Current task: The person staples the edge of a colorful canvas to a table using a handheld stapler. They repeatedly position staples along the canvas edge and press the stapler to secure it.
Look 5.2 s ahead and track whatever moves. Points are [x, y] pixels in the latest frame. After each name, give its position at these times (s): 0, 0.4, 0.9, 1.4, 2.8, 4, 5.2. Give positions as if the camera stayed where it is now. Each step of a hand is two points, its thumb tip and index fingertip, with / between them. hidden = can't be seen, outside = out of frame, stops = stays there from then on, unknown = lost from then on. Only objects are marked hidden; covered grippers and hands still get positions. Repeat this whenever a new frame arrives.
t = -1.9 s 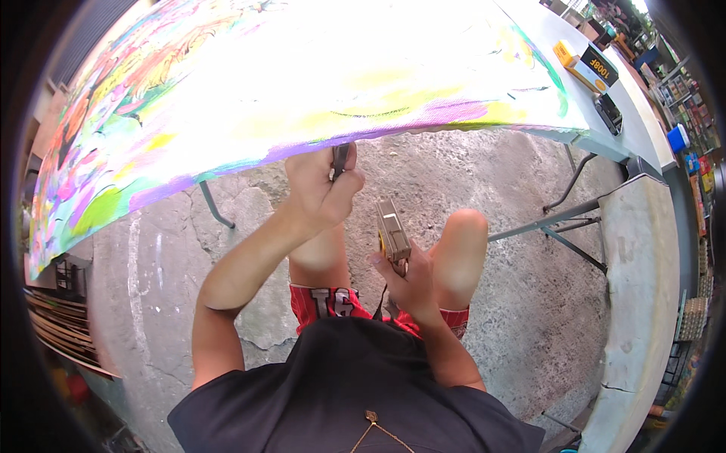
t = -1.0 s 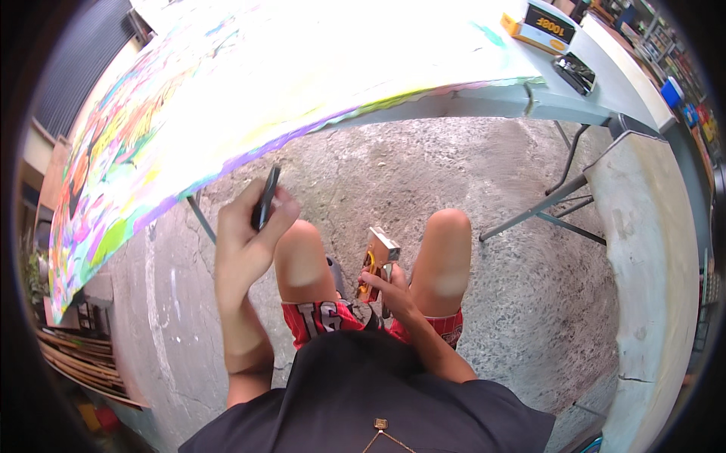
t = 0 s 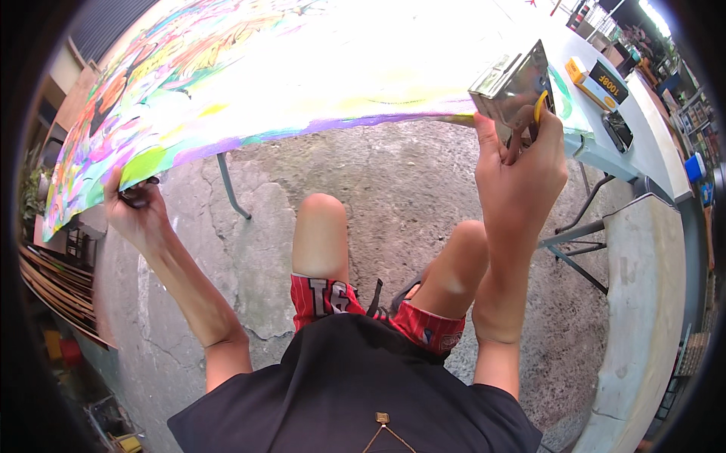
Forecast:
chrome staple gun with yellow grip: [517, 93] [481, 77] [550, 65] [486, 40] [503, 60] stops
black pliers: [138, 190] [121, 215] [199, 223] [339, 218] [401, 164] [409, 176] [404, 173]
left hand: [112, 167]/[111, 157] [96, 190]/[99, 179] [181, 210]/[194, 202] [347, 216]/[363, 224] [403, 148]/[406, 169] [414, 165]/[411, 182] [391, 151]/[405, 174]
right hand: [478, 122]/[524, 110] [451, 110]/[495, 98] [500, 74]/[544, 72] [463, 32]/[505, 22] [415, 175]/[404, 194] [424, 185]/[426, 215] [415, 182]/[404, 199]

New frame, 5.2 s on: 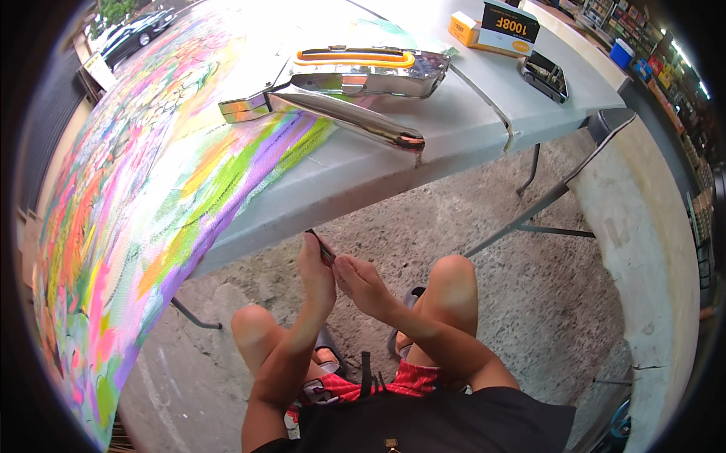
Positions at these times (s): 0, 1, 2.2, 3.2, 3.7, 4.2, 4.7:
black pliers: [323, 249] [340, 256] [325, 269] [218, 292] [215, 298] [219, 297] [223, 294]
left hand: [299, 233]/[327, 246] [333, 247]/[346, 269] [202, 358]/[194, 302] [172, 313]/[170, 297] [177, 316]/[168, 303] [231, 313]/[233, 283] [235, 317]/[231, 280]
right hand: [338, 257]/[335, 278] [351, 255]/[359, 287] [333, 275]/[337, 302] [223, 327]/[238, 328] [218, 330]/[231, 329] [243, 326]/[220, 312] [237, 327]/[221, 298]

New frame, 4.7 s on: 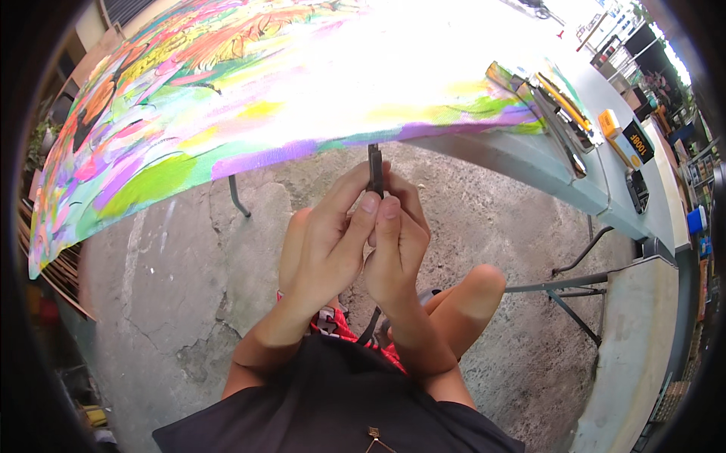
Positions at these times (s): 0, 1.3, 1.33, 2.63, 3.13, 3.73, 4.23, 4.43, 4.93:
chrome staple gun with yellow grip: [550, 108] [550, 108] [550, 108] [534, 101] [641, 271] [397, 232] [394, 242] [394, 242] [392, 247]
black pliers: [375, 173] [362, 175] [365, 176] [358, 169] [357, 171] [355, 175] hidden hidden hidden
left hand: [370, 198]/[378, 169] [378, 187]/[377, 187] [383, 184]/[380, 185] [368, 158]/[366, 160] [380, 154]/[380, 126] [382, 158]/[380, 130] [383, 160]/[380, 133] stops
right hand: [385, 204]/[368, 175] [413, 233]/[437, 221] [435, 234]/[463, 224] [547, 120]/[559, 85] [603, 275]/[624, 260] [337, 268]/[379, 220] [335, 269]/[359, 236] [332, 277]/[358, 239] [336, 252]/[356, 231]

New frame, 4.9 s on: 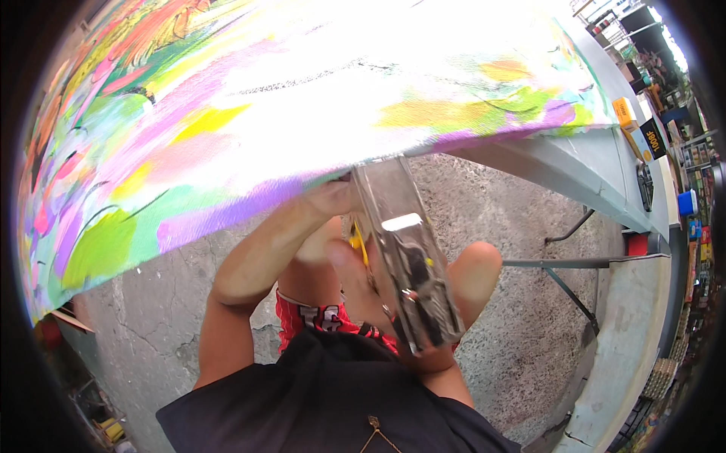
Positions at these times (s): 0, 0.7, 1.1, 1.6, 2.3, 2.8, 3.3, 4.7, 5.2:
chrome staple gun with yellow grip: [399, 249] [393, 251] [384, 254] [385, 254] [385, 254] [384, 255] [404, 251] [387, 297] [393, 276]
black pliers: hidden [309, 191] [319, 188] [342, 177] [340, 179] [339, 180] [337, 187] hidden [336, 182]
left hand: [385, 153]/[381, 118] [340, 192]/[329, 159] [349, 216]/[341, 158] [365, 214]/[354, 150] [365, 218]/[364, 148] [360, 215]/[357, 150] [360, 180]/[354, 176] [374, 181]/[374, 157] [362, 172]/[357, 150]
right hand: [333, 259]/[356, 233] [380, 268]/[389, 268] [372, 273]/[380, 270] [373, 271]/[385, 274] [375, 271]/[382, 269] [372, 273]/[385, 275] [388, 276]/[395, 270] [331, 285]/[349, 253] [364, 299]/[387, 267]

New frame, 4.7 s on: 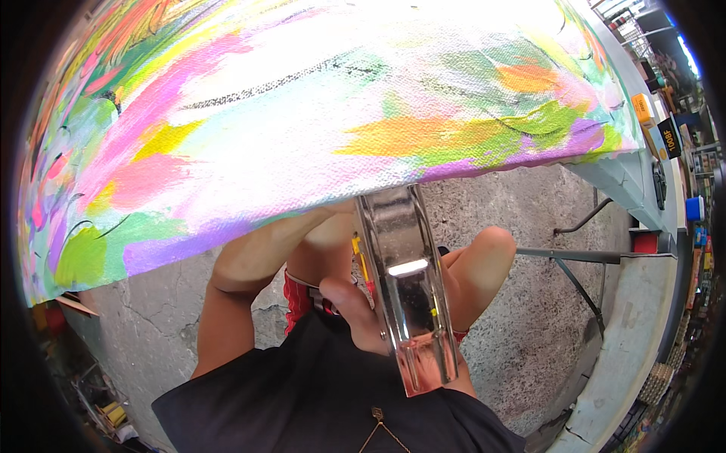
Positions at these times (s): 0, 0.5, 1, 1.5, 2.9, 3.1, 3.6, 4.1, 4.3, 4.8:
chrome staple gun with yellow grip: [405, 283] [409, 258] [398, 239] [399, 242] [422, 273] stops
left hand: [394, 162]/[396, 137] [385, 151]/[381, 128] [390, 206]/[394, 127] [398, 202]/[402, 117] [381, 217]/[373, 176] [382, 209]/[366, 173] [375, 227]/[376, 189] [415, 162]/[410, 121] [417, 161]/[414, 122] [410, 165]/[412, 132]
right hand: [347, 268]/[367, 235] [377, 283]/[403, 251] [385, 255]/[388, 257] [385, 257]/[389, 259] [357, 283]/[385, 239] [368, 269]/[385, 244] [365, 276]/[378, 249] [338, 286]/[364, 257] [335, 284]/[363, 254] [340, 277]/[370, 241]

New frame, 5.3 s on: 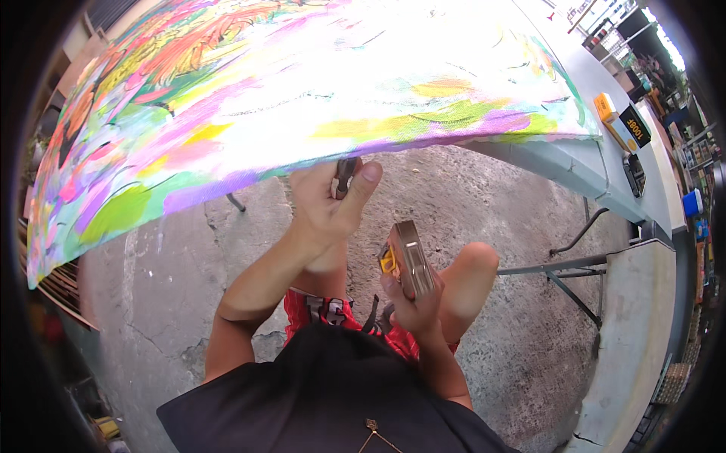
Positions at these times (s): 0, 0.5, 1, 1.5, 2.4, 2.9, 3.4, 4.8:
chrome staple gun with yellow grip: [406, 259] [393, 262] [397, 260] [408, 254] [399, 241] [400, 240] [398, 240] [395, 235]
black pliers: [345, 176] [355, 167] [356, 172] [355, 178] [360, 176] hidden hidden hidden
left hand: [371, 174]/[362, 157] [380, 198]/[376, 151] [374, 199]/[370, 185] [366, 180]/[365, 161] [378, 163]/[383, 144] [377, 167]/[384, 149] [376, 171]/[382, 154] [372, 171]/[378, 159]
right hand: [381, 277]/[395, 263] [379, 278]/[385, 277] [382, 277]/[386, 277] [389, 274]/[395, 263] [343, 281]/[375, 234] [338, 287]/[374, 230] [329, 268]/[340, 238] [330, 247]/[354, 230]

